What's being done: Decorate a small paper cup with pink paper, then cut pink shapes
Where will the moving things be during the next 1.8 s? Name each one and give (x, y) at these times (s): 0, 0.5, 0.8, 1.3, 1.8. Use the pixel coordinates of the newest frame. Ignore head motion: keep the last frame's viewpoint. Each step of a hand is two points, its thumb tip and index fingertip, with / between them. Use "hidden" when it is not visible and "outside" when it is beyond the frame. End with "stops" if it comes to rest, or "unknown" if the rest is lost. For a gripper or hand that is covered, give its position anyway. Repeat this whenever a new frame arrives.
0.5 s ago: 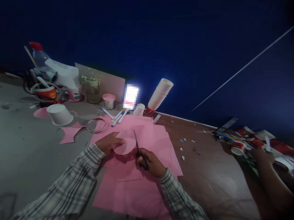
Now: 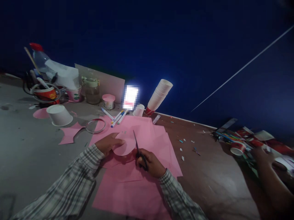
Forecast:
pink paper circle: (126, 143) (129, 137) (130, 134) (129, 134) (126, 134)
right hand: (137, 158)/(136, 160) (140, 152)/(136, 152) (137, 148)/(134, 149) (136, 149)/(132, 147) (133, 150)/(130, 147)

